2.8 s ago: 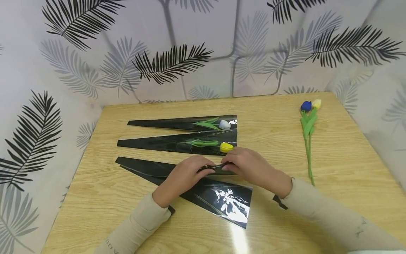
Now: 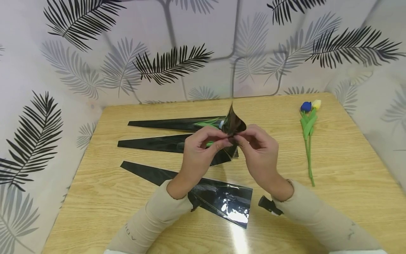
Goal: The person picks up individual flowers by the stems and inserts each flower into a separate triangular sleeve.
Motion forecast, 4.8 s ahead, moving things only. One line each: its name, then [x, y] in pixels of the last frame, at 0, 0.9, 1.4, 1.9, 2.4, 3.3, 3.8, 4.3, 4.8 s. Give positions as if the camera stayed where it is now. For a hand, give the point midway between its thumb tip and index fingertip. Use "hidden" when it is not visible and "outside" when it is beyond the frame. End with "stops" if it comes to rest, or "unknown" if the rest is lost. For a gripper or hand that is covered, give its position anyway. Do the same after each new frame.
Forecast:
black triangular flower sleeve: [230, 147] [233, 143] [233, 141] [229, 143] [223, 140] [218, 142] [219, 141] [219, 141] [222, 141]
left hand: [227, 138] [221, 135] [219, 134] [218, 134] [218, 137] [212, 141] [211, 142] [212, 142] [215, 142]
right hand: [233, 134] [241, 126] [245, 127] [241, 128] [248, 123] [294, 106] [301, 115] [298, 115] [295, 109]

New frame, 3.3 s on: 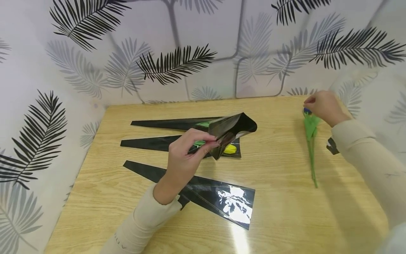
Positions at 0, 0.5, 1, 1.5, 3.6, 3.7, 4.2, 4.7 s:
black triangular flower sleeve: [222, 142] [223, 142] [223, 141] [226, 141] [227, 145] [227, 145] [226, 150] [227, 150]
blue tulip with green stem: [310, 133] [310, 132] [310, 132] [310, 127] [308, 82] [301, 86] [290, 91] [289, 82]
left hand: [216, 141] [215, 142] [216, 142] [218, 142] [222, 143] [222, 143] [224, 143] [229, 138]
right hand: [297, 107] [304, 116] [302, 116] [298, 110] [357, 46] [349, 51] [324, 63] [320, 48]

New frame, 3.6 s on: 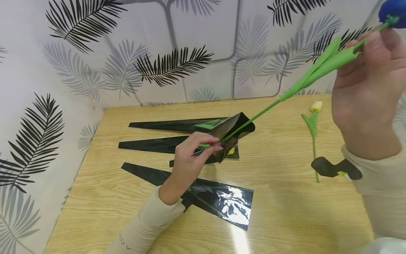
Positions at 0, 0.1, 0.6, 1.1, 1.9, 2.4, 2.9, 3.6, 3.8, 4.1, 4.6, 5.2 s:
black triangular flower sleeve: [225, 145] [224, 146] [224, 151] [224, 151] [228, 149] [228, 148] [225, 148] [222, 150] [222, 151] [227, 154] [222, 153] [223, 149]
blue tulip with green stem: [303, 83] [297, 86] [286, 91] [284, 82] [263, 108] [252, 116] [243, 124] [242, 129] [242, 130] [242, 132] [236, 134] [235, 132]
left hand: [219, 144] [220, 144] [222, 144] [227, 139] [230, 133] [230, 131] [229, 129] [228, 130] [230, 131] [236, 130] [231, 128] [229, 128]
right hand: [351, 46] [343, 51] [319, 64] [315, 49] [288, 79] [270, 92] [257, 103] [256, 114] [255, 116] [252, 117] [250, 121] [250, 122]

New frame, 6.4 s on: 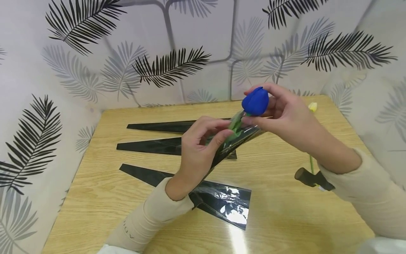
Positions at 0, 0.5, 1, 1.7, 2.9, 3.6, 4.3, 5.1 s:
black triangular flower sleeve: [221, 152] [217, 147] [216, 147] [214, 148] [213, 139] [226, 137] [213, 133] [199, 146]
blue tulip with green stem: [233, 130] [228, 130] [229, 130] [226, 133] [221, 122] [223, 123] [208, 129] [202, 142]
left hand: [230, 128] [222, 124] [221, 123] [222, 127] [210, 114] [214, 102] [207, 94] [223, 135]
right hand: [243, 109] [247, 109] [246, 120] [245, 127] [249, 115] [253, 92] [252, 99] [236, 146]

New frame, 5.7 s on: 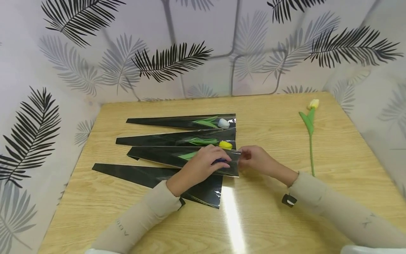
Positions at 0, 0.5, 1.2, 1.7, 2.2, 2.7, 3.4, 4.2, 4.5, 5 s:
black triangular flower sleeve: [188, 158] [193, 165] [196, 167] [197, 168] [179, 160] [172, 155] [176, 156] stops
black triangular flower sleeve: [164, 177] [164, 177] [164, 177] [164, 177] [164, 177] [164, 177] [150, 176] [150, 177] [152, 178] [165, 179]
blue tulip with green stem: [190, 156] [201, 165] [204, 167] [205, 169] [187, 160] [178, 156] [204, 164] stops
left hand: [229, 161] [242, 171] [251, 175] [251, 175] [228, 168] [217, 160] [189, 178] [191, 181] [191, 185] [191, 174]
right hand: [236, 157] [246, 163] [257, 168] [257, 169] [242, 163] [245, 170] [204, 185] [199, 186] [202, 189] [206, 164]

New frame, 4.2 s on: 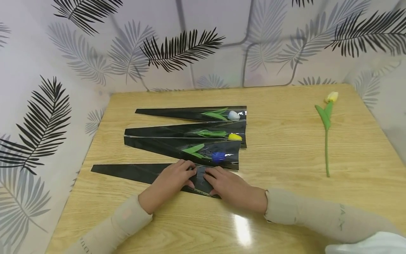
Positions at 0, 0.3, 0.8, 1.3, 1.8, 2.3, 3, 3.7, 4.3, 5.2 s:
black triangular flower sleeve: [159, 174] [160, 175] [174, 180] [204, 160] [254, 170] [254, 163] [249, 166] [249, 168] [255, 160] [241, 160]
left hand: [199, 175] [199, 179] [200, 168] [210, 140] [235, 124] [242, 127] [235, 127] [233, 128] [228, 126] [221, 127]
right hand: [207, 181] [210, 183] [215, 159] [245, 127] [241, 115] [243, 116] [241, 120] [243, 121] [256, 117] [251, 123]

